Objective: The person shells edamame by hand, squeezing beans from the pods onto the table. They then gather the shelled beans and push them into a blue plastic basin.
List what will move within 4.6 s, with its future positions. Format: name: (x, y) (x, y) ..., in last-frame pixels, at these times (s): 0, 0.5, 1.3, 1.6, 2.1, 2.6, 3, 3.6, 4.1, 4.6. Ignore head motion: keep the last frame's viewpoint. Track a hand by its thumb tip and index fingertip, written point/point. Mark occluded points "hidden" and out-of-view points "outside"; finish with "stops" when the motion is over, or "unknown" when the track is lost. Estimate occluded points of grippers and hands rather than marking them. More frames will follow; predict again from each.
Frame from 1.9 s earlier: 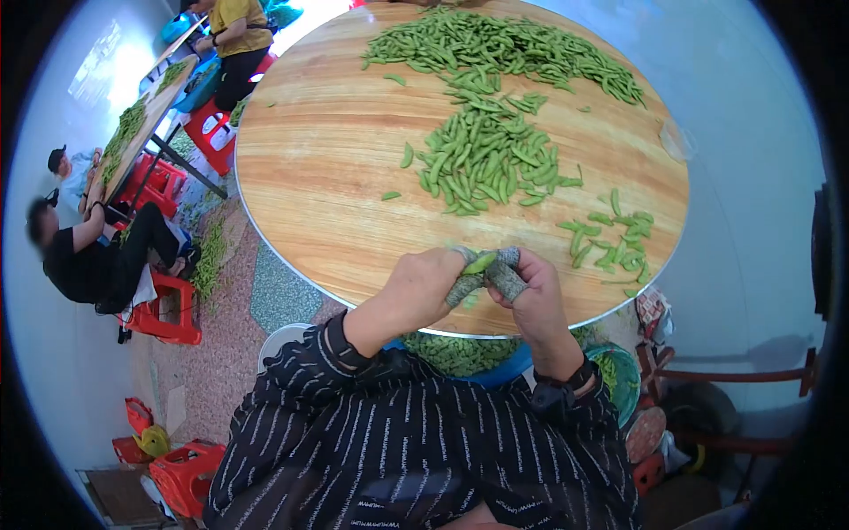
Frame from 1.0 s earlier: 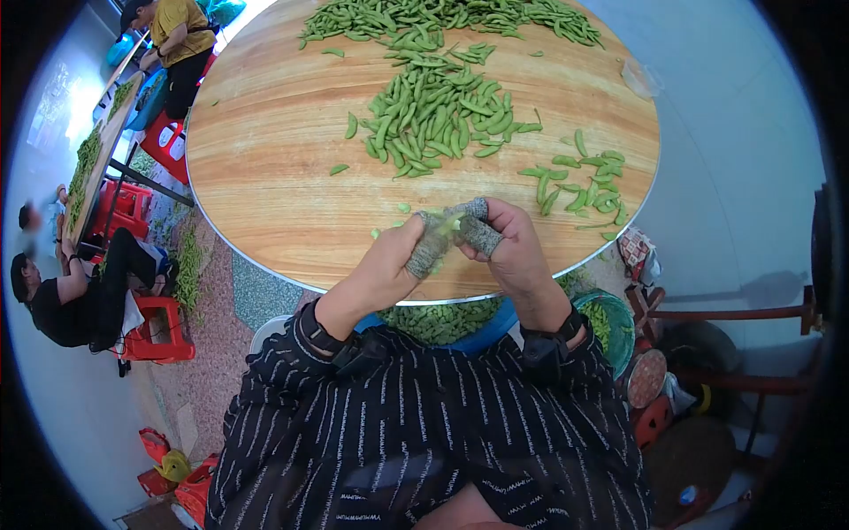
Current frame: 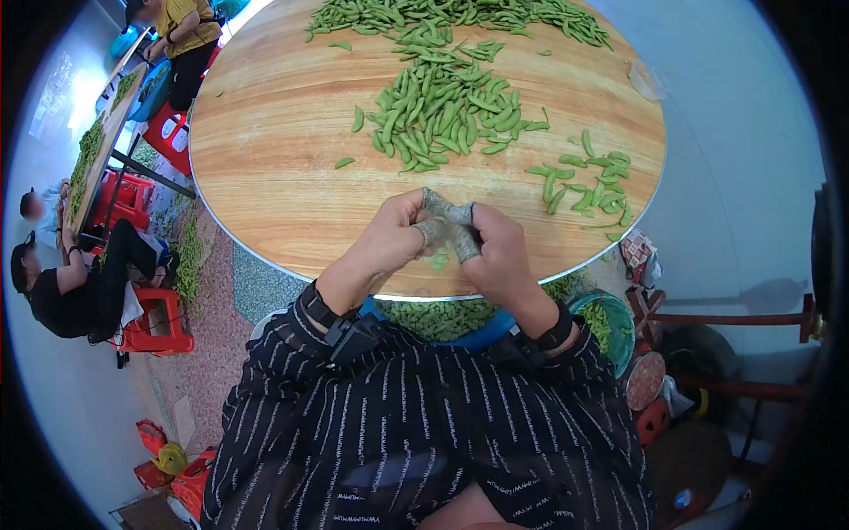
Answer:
green edamame pod: (443, 220) (463, 214) (464, 221) (461, 219) (465, 231) (461, 224) (453, 233) (445, 237) (456, 220) (449, 232)
left hand: (437, 240)/(451, 222) (460, 247)/(455, 230) (439, 253)/(443, 229) (444, 255)/(447, 233) (448, 252)/(451, 256) (437, 260)/(438, 228) (436, 231)/(448, 230) (429, 234)/(437, 229) (435, 220)/(441, 220) (441, 225)/(434, 224)
right hand: (463, 241)/(464, 227) (477, 213)/(469, 211) (467, 236)/(464, 231) (465, 237)/(461, 230) (465, 243)/(460, 243) (462, 237)/(458, 231) (456, 252)/(447, 234) (451, 250)/(445, 240) (465, 234)/(461, 222) (460, 247)/(450, 228)

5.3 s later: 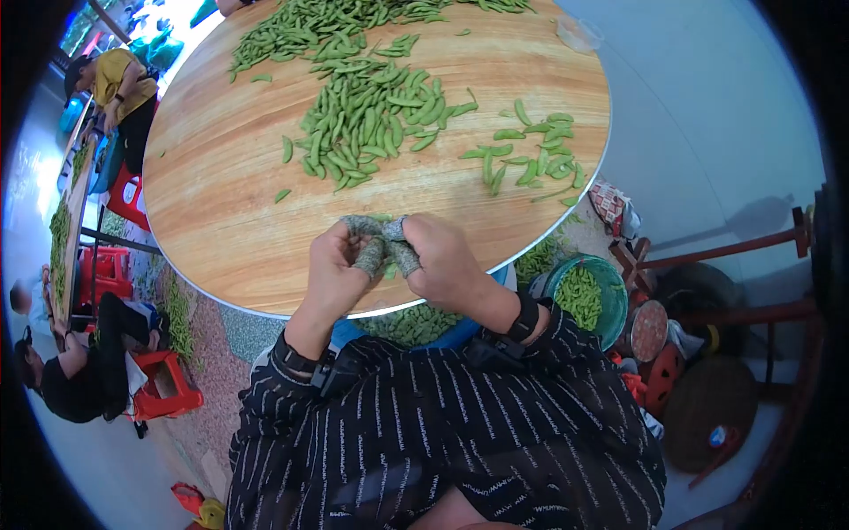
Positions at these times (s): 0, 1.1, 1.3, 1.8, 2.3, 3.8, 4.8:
green edamame pod: (281, 196) (281, 196) (281, 196) (281, 196) (278, 190) (393, 213) (385, 224)
left hand: (382, 246)/(383, 230) (380, 247)/(382, 229) (386, 255)/(389, 236) (341, 240)/(339, 227) (267, 204)/(266, 199) (382, 240)/(383, 237) (352, 213)/(376, 238)
right hand: (401, 247)/(400, 237) (402, 252)/(393, 241) (445, 216)/(437, 200) (528, 183)/(520, 163) (514, 180)/(510, 155) (406, 236)/(398, 232) (396, 239)/(388, 233)

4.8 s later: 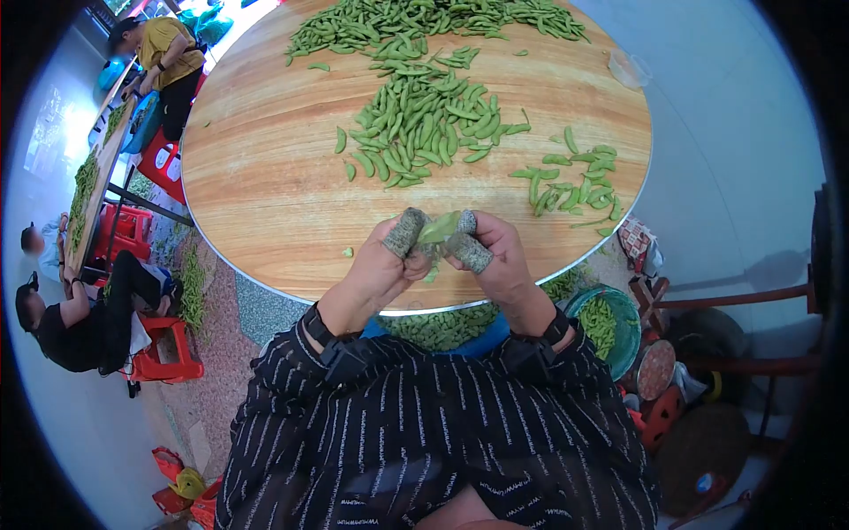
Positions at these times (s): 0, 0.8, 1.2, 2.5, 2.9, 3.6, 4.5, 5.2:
green edamame pod: (439, 228) (442, 236) (434, 236) (430, 242) (432, 244) (435, 233) (436, 239) (435, 248)
left hand: (410, 212)/(428, 240) (435, 245)/(430, 252) (422, 239)/(430, 231) (413, 249)/(427, 237) (416, 249)/(433, 239) (417, 237)/(421, 225) (408, 237)/(419, 226) (421, 254)/(420, 244)

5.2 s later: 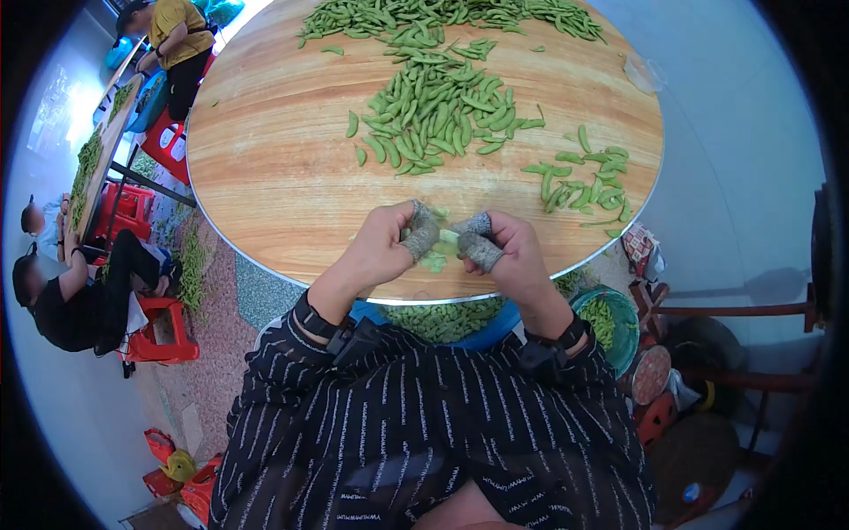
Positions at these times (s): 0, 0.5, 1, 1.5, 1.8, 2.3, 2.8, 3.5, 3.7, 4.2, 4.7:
green edamame pod: (447, 238) (451, 240) (466, 233) (448, 242) (459, 237) hidden hidden hidden hidden hidden hidden
green edamame pod: hidden hidden hidden hidden hidden hidden (496, 209) (496, 209) (496, 209) (496, 199) (466, 229)
left hand: (431, 244)/(431, 234) (440, 239)/(448, 225) (426, 218)/(433, 221) (434, 243)/(440, 228) (435, 236)/(444, 215) (426, 228)/(435, 212) (442, 244)/(441, 225) (437, 248)/(442, 230) (446, 227)/(455, 217) (447, 207)/(455, 192) (462, 213)/(466, 205)
right hand: (462, 244)/(459, 240) (466, 242)/(464, 241) (486, 236)/(479, 230) (463, 248)/(461, 244) (480, 239)/(475, 237) (492, 224)/(490, 202) (456, 250)/(451, 246) (520, 215)/(518, 201) (552, 209)/(552, 196) (512, 215)/(510, 204) (472, 239)/(470, 245)

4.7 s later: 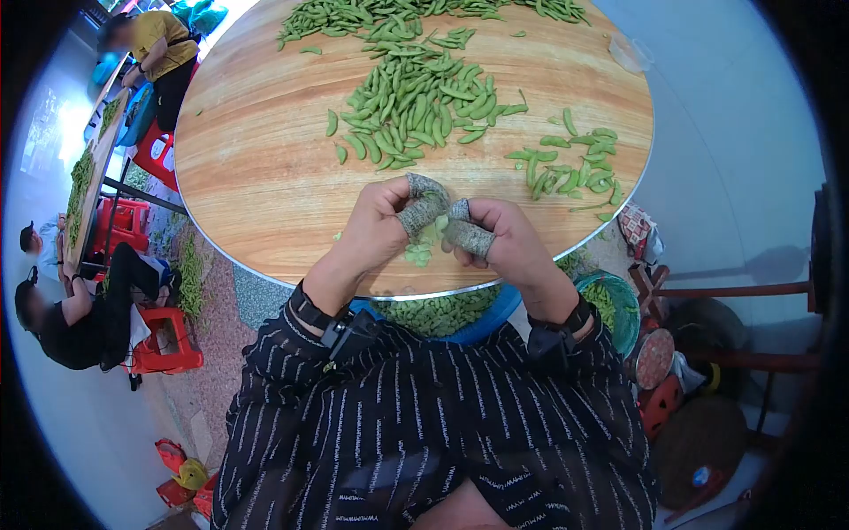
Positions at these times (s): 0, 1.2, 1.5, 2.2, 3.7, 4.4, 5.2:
green edamame pod: (443, 221) (435, 206) (432, 208) (428, 204) (458, 203) hidden hidden
left hand: (440, 204)/(443, 197) (439, 235)/(436, 219) (430, 228)/(417, 196) (425, 226)/(414, 195) (425, 230)/(427, 207) (367, 180)/(372, 167) (448, 262)/(451, 188)
right hand: (450, 231)/(450, 237) (450, 235)/(441, 244) (454, 241)/(441, 241) (450, 236)/(439, 242) (476, 224)/(465, 216) (441, 202)/(443, 192) (505, 193)/(496, 181)

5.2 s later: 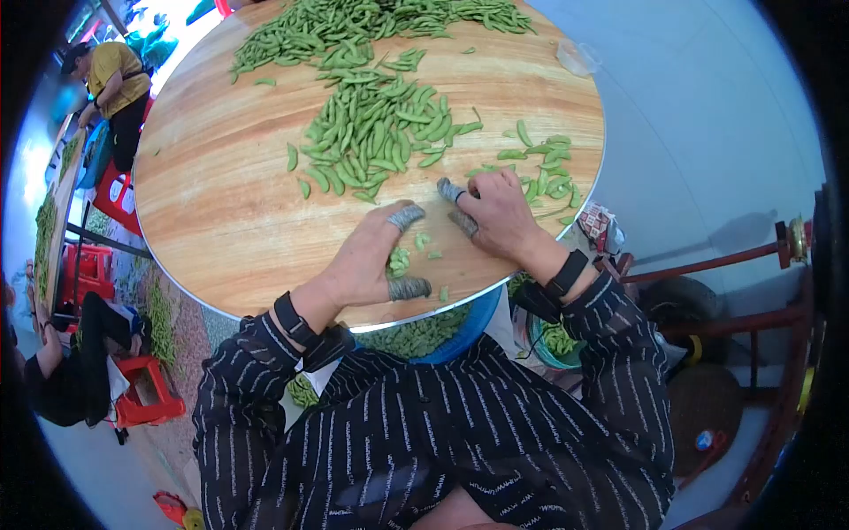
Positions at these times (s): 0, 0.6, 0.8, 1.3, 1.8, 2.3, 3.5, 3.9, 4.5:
pile of empty edamame husks: (545, 175) (547, 148) (540, 146) hidden hidden hidden hidden hidden hidden
left hand: (425, 286)/(419, 214) (418, 291)/(445, 274) (415, 291)/(430, 280) (411, 306)/(421, 295) (314, 146)/(309, 142) (276, 160)/(272, 151) (362, 180)/(349, 169) (342, 156)/(352, 184) (358, 168)/(357, 169)
right hand: (470, 212)/(461, 201) (609, 229)/(611, 217) (548, 159)/(544, 144) (610, 213)/(608, 201) (434, 122)/(431, 109) (368, 146)/(359, 148) (378, 160)/(369, 151) (373, 161)/(366, 155) (374, 174)/(373, 170)

